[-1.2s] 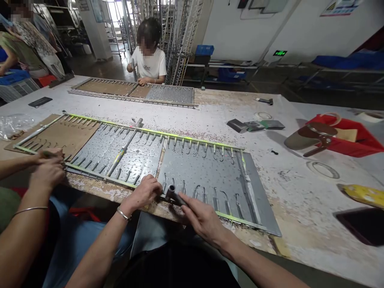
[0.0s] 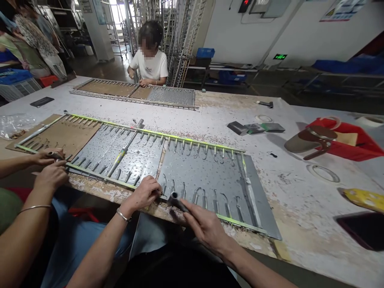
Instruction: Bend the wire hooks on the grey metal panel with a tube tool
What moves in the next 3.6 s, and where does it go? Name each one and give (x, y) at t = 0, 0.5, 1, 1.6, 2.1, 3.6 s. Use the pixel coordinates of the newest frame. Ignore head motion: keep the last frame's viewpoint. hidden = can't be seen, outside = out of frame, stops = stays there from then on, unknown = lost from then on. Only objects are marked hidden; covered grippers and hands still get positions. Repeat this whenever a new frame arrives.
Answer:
dark metal tube tool: (178, 203) (171, 207) (187, 201) (187, 201) hidden (172, 194)

